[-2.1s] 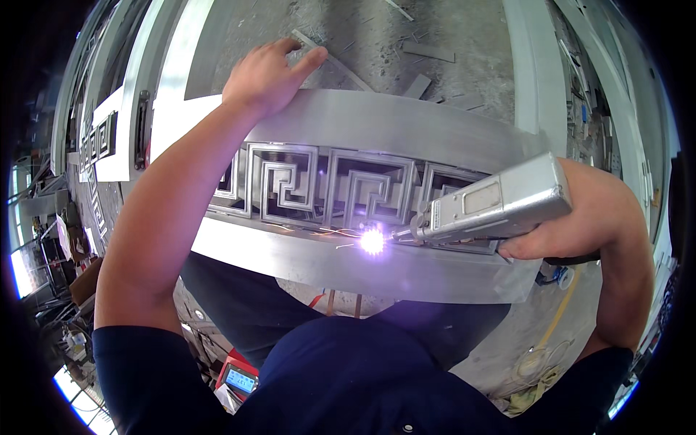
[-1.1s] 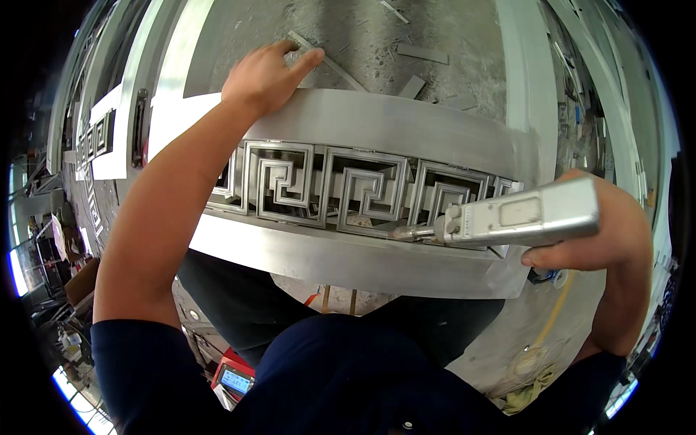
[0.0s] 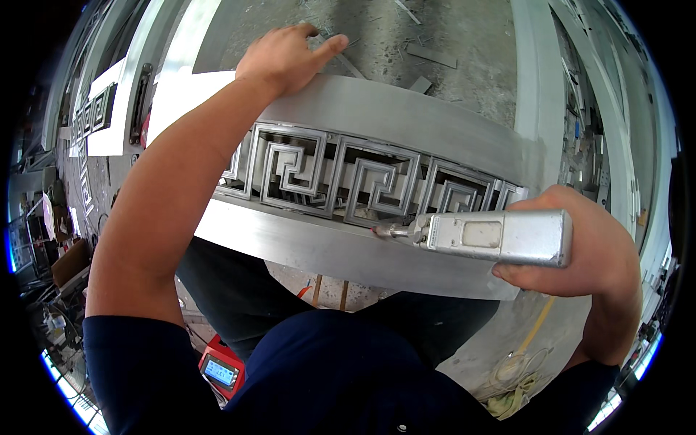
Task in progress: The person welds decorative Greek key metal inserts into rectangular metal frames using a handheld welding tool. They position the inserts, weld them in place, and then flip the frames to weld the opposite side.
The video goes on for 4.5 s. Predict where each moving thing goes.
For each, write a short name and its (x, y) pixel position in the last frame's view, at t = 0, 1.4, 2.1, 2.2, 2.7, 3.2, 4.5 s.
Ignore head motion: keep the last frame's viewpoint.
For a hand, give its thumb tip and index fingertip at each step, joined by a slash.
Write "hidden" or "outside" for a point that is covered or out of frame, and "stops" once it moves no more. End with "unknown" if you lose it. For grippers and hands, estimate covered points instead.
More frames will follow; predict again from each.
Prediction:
silver handheld laser welding gun: (487, 236) (500, 233) (516, 228) (507, 224) (492, 228) (484, 245) (498, 242)
right hand: (515, 266)/(518, 237) (521, 274)/(528, 222) (534, 276)/(538, 221) (527, 271)/(535, 216) (511, 271)/(520, 213) (507, 288)/(510, 259) (523, 267)/(529, 243)

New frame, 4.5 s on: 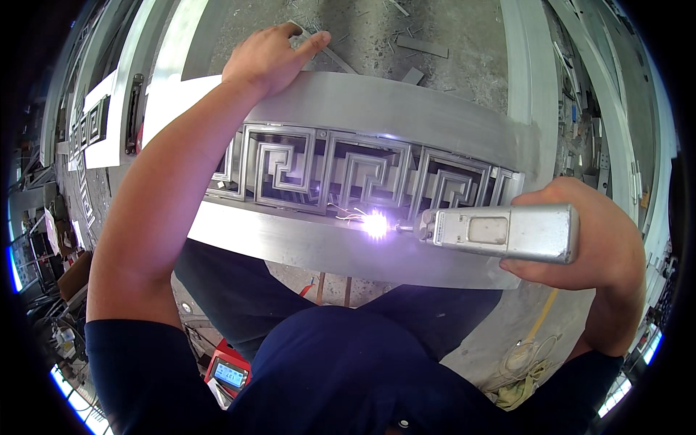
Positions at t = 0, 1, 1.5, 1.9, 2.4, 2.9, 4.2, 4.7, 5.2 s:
silver handheld laser welding gun: (495, 231) (573, 211) (558, 220) (552, 225) (549, 223) (557, 225) (559, 240) (551, 239) (553, 232)
right hand: (522, 255)/(527, 230) (587, 258)/(581, 209) (571, 263)/(565, 223) (568, 269)/(559, 226) (567, 267)/(559, 229) (574, 267)/(569, 221) (573, 281)/(566, 244) (567, 276)/(566, 231) (569, 269)/(570, 224)

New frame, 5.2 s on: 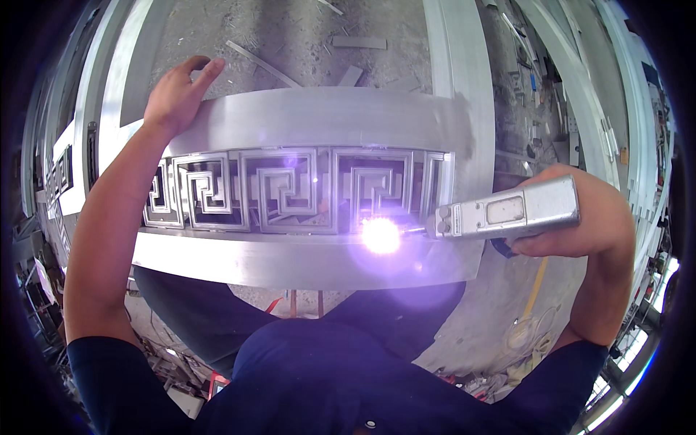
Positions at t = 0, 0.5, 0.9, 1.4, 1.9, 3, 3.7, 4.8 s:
silver handheld laser welding gun: (501, 213) (508, 214) (516, 215) (571, 233) (541, 374) (406, 290) (357, 170) (368, 163)
left hand: (220, 63)/(203, 63) (219, 64)/(204, 62) (218, 64)/(203, 62) (220, 64)/(204, 61) (234, 60)/(206, 37) (158, 310)/(195, 326) (146, 258)/(178, 284) (155, 251)/(184, 277)
right hand: (527, 253)/(523, 200) (531, 252)/(528, 200) (537, 256)/(531, 202) (571, 276)/(572, 235) (496, 395)/(512, 386) (381, 326)/(334, 276) (295, 206)/(299, 198) (312, 194)/(318, 182)

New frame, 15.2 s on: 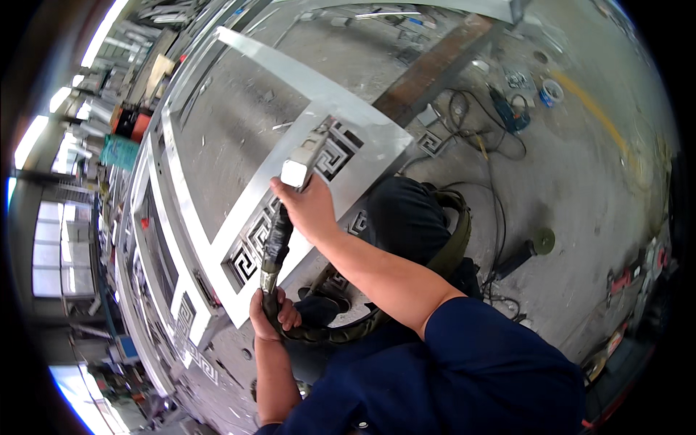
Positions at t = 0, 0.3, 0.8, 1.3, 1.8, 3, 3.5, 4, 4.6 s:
silver handheld laser welding gun: (301, 163) (342, 121) (442, 114) (404, 271) (393, 264) (382, 256) stops
left hand: (254, 287)/(278, 300) (259, 302)/(306, 288) (266, 305)/(271, 299) (235, 326)/(243, 328) (247, 295)/(249, 303) (250, 327)/(255, 332) stops
right hand: (271, 183)/(286, 179) (322, 126)/(309, 139) (556, 145)/(518, 126) (443, 304)/(439, 283) (441, 273)/(446, 246) (362, 138)/(364, 132) (372, 144)/(370, 140) (377, 146)/(371, 141) (351, 164)/(339, 158)

